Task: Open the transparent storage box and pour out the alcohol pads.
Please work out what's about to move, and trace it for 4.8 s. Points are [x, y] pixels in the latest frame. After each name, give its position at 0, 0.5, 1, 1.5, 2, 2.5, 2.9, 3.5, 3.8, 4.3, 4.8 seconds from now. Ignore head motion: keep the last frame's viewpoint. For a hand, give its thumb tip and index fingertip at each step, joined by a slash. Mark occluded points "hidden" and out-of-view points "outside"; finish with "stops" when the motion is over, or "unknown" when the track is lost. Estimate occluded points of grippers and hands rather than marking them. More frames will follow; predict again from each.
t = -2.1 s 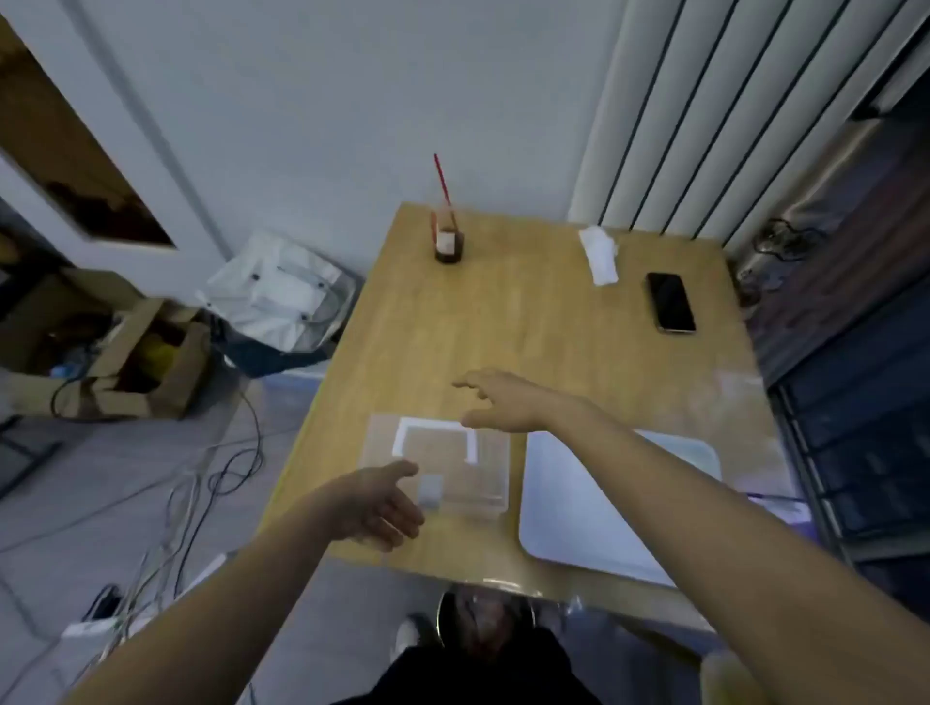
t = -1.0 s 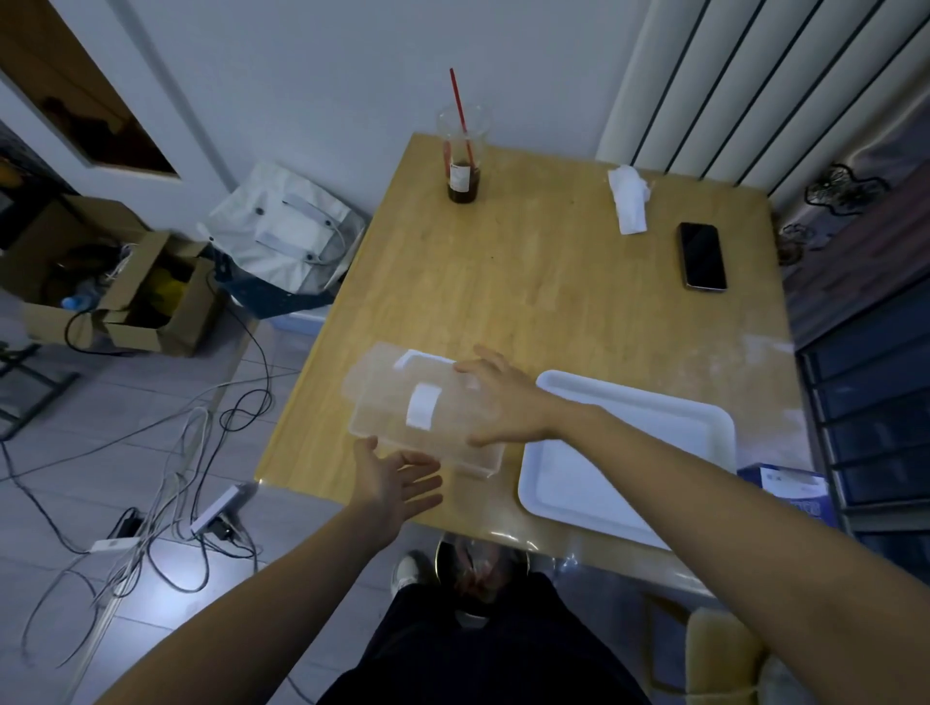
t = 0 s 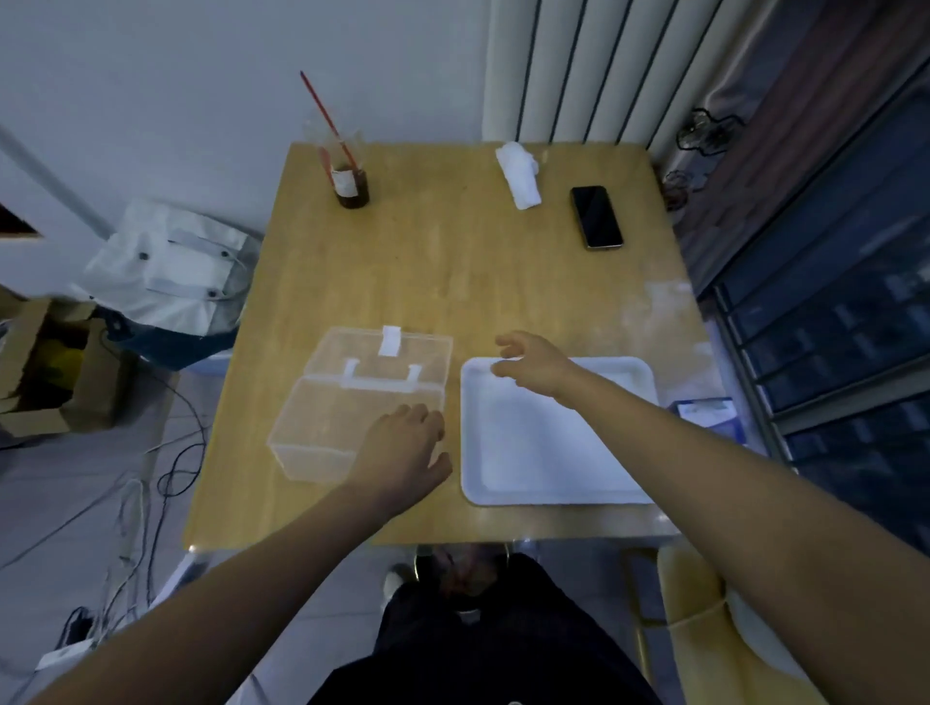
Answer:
blue and white alcohol pad carton: [708, 420] [707, 428] [627, 363] [580, 392] [569, 386] [561, 390] [552, 379] [580, 355] [597, 347] [540, 362] [538, 373]
left hand: [452, 442]/[443, 426] [534, 456]/[527, 436] [594, 402]/[563, 381] [535, 411]/[530, 388] [522, 392]/[513, 399] [514, 364]/[512, 382] [520, 346]/[472, 335] [528, 332]/[499, 321] [554, 356]/[516, 348] [493, 363]/[499, 375] [490, 370]/[509, 377]
right hand: [491, 366]/[499, 340] [664, 442]/[700, 393] [565, 375]/[594, 346] [595, 347]/[589, 374] [569, 387]/[561, 399] [561, 404]/[563, 407] [589, 415]/[605, 425] [524, 412]/[552, 351] [535, 401]/[573, 349] [555, 383]/[560, 395] [538, 375]/[535, 374]

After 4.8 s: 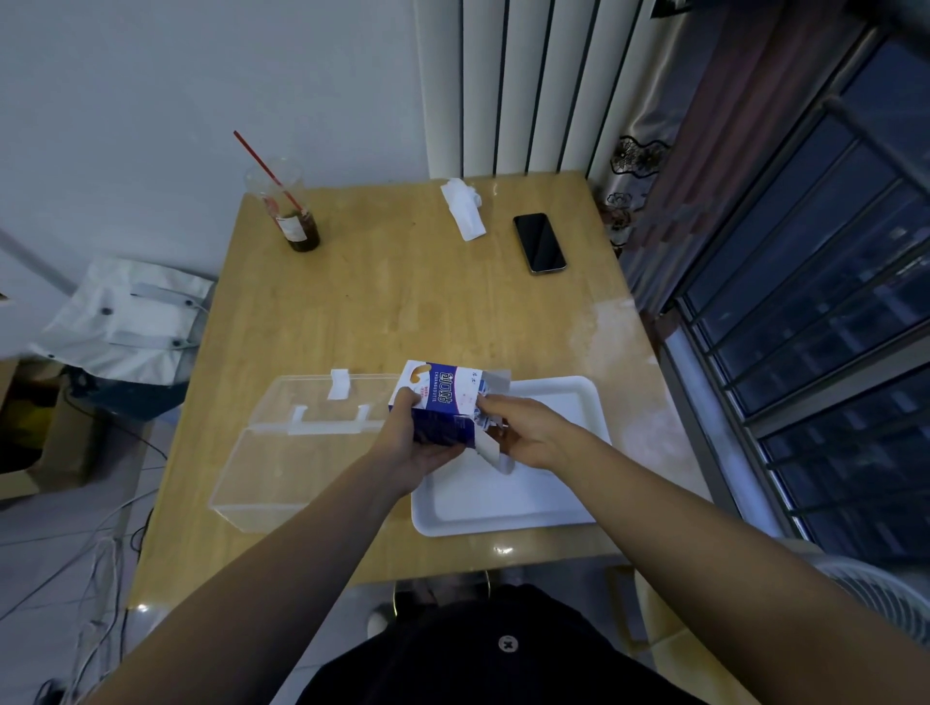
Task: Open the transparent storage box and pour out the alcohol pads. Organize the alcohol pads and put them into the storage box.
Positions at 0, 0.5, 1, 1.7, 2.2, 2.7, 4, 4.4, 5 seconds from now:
blue and white alcohol pad carton: [440, 404] [452, 391] [430, 393] [430, 377] [427, 377] [457, 386] [494, 314] stops
pile of alcohol pads: [502, 417] [510, 417] [502, 434] [477, 455] [485, 465] [485, 465] [485, 437] [497, 435] [496, 439]
left hand: [427, 401]/[449, 406] [445, 383]/[427, 398] [439, 386]/[396, 390] [427, 367]/[399, 376] [388, 370]/[424, 378] [415, 369]/[440, 399] [459, 450]/[458, 428] [480, 409]/[478, 395] [496, 401]/[490, 417]
right hand: [475, 402]/[470, 401] [513, 426]/[523, 425] [533, 427]/[546, 405] [505, 435]/[499, 427] [485, 371]/[480, 363] [482, 384]/[479, 367] [508, 419]/[531, 415] [525, 415]/[537, 411] [531, 414]/[537, 412]

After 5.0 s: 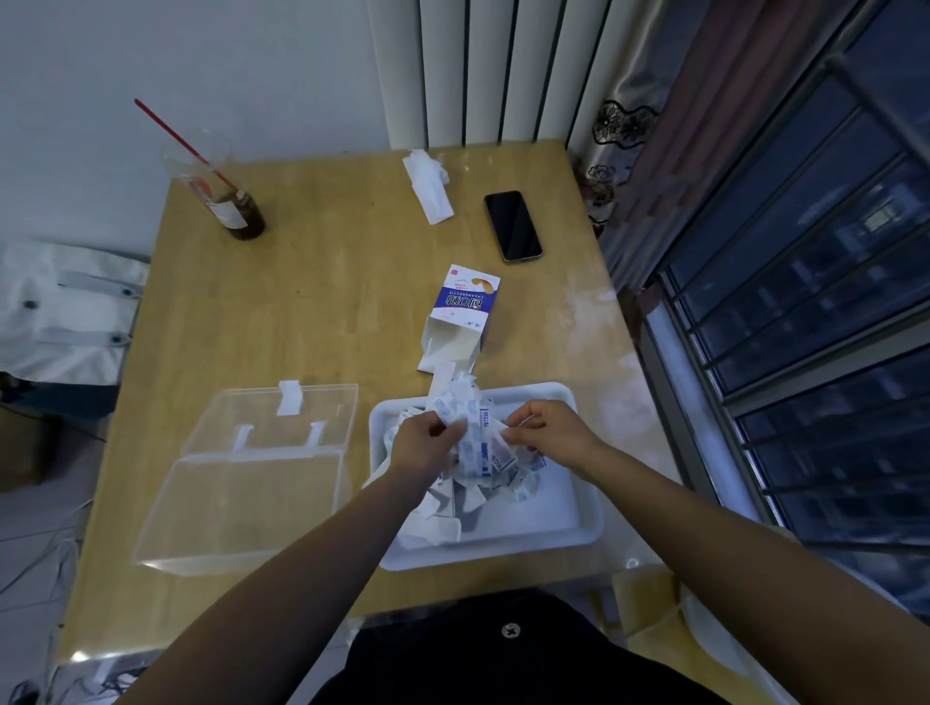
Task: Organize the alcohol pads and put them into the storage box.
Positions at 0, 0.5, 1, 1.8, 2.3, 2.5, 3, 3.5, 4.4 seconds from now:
small stack of alcohol pads: hidden hidden hidden hidden [517, 502] [507, 501] [449, 436] [432, 447] [428, 439]
left hand: [461, 420]/[455, 441] [456, 427]/[450, 422] [452, 429]/[456, 443] [510, 474]/[500, 451] [509, 511]/[498, 517] [516, 504]/[499, 511] [425, 447]/[425, 454] [403, 448]/[390, 442] [412, 441]/[403, 422]
right hand: [501, 433]/[507, 430] [483, 434]/[489, 437] [490, 421]/[495, 407] [534, 493]/[536, 491] [546, 537]/[545, 534] [521, 501]/[521, 494] [475, 438]/[468, 440] [457, 452]/[450, 451] [453, 436]/[448, 437]

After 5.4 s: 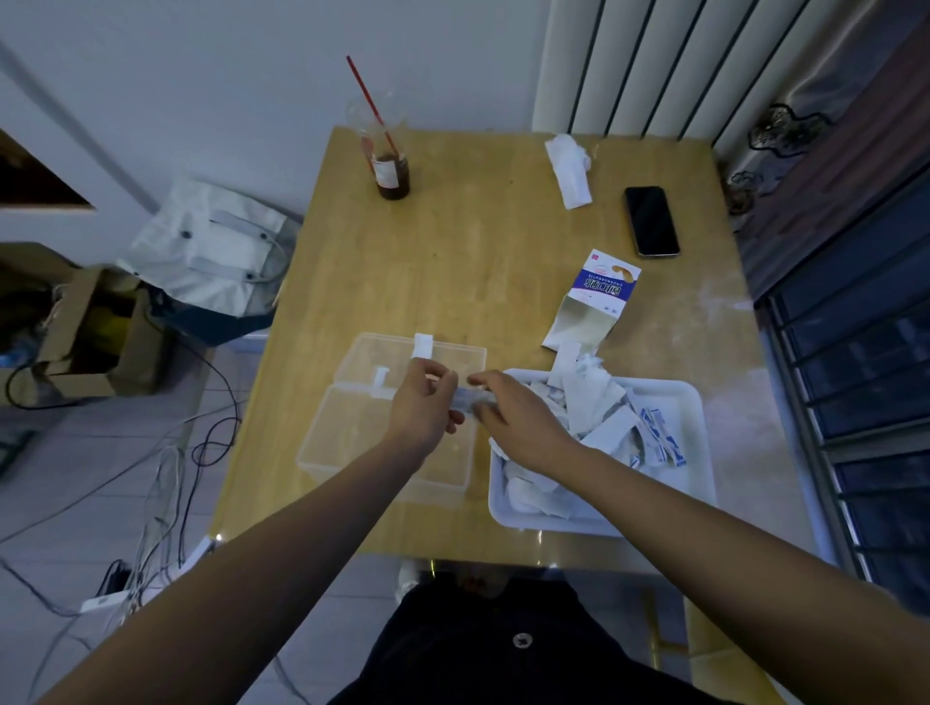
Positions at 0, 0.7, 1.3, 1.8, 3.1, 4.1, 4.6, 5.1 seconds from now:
pile of alcohol pads: [593, 429] [593, 429] [593, 429] [593, 429] [572, 437] [583, 466] [582, 463] [578, 478]
small stack of alcohol pads: [468, 397] [420, 406] [361, 483] [354, 502] [364, 493] stops
left hand: [451, 370]/[448, 380] [411, 387]/[399, 406] [316, 448]/[316, 442] [318, 452]/[316, 443] [557, 405]/[558, 386] [574, 423]/[571, 400] [561, 408]/[557, 397] [551, 400]/[553, 397]
right hand: [475, 399]/[468, 386] [428, 408]/[433, 405] [375, 481]/[372, 487] [374, 496]/[365, 486] [614, 390]/[629, 388] [613, 415]/[644, 419] [635, 401]/[635, 384] [590, 419]/[586, 392]

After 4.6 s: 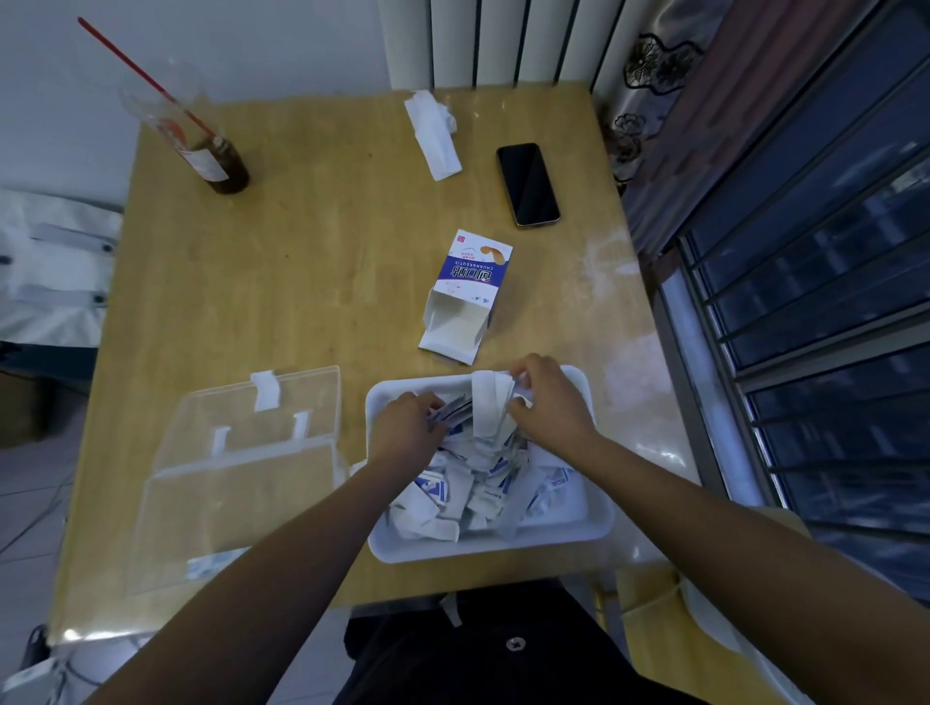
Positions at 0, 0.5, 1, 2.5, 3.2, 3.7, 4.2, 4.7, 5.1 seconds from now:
small stack of alcohol pads: hidden [457, 413] [452, 425] [440, 411] [446, 412] [459, 405] [464, 413] [485, 401] [482, 401]
left hand: [441, 418]/[440, 403] [429, 411]/[434, 405] [415, 423]/[421, 400] [435, 408]/[435, 405] [444, 410]/[442, 408] [436, 410]/[444, 407] [448, 414]/[457, 405] [424, 405]/[441, 398] [403, 376]/[439, 401]
right hand: [515, 399]/[515, 380] [474, 425]/[470, 392] [479, 429]/[485, 427] [457, 406]/[466, 420] [457, 405]/[457, 411] [466, 399]/[461, 404] [465, 410]/[466, 406] [482, 401]/[473, 401] [481, 401]/[474, 396]

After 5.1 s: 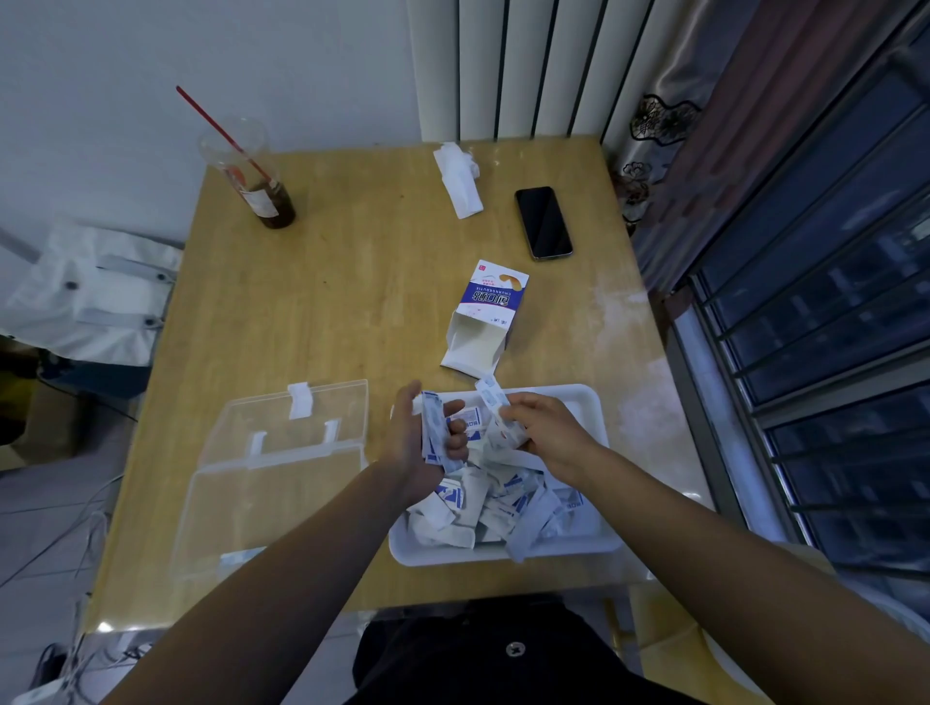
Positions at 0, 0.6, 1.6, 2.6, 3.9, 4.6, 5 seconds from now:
small stack of alcohol pads: [500, 411] [474, 418] [520, 413] [291, 482] [281, 561] hidden hidden
blue-printed alcohol pad packets: [433, 430] [448, 427] [470, 426] [463, 429] stops
left hand: [427, 385]/[460, 409] [455, 418]/[470, 408] [460, 423]/[448, 408] [263, 474]/[274, 478] [246, 548]/[257, 551] [418, 458]/[435, 451] [470, 469]/[482, 440]
right hand: [499, 411]/[492, 407] [474, 423]/[476, 420] [522, 414]/[518, 419] [311, 467]/[303, 472] [291, 554]/[293, 542] [519, 455]/[517, 416] [513, 457]/[512, 423]

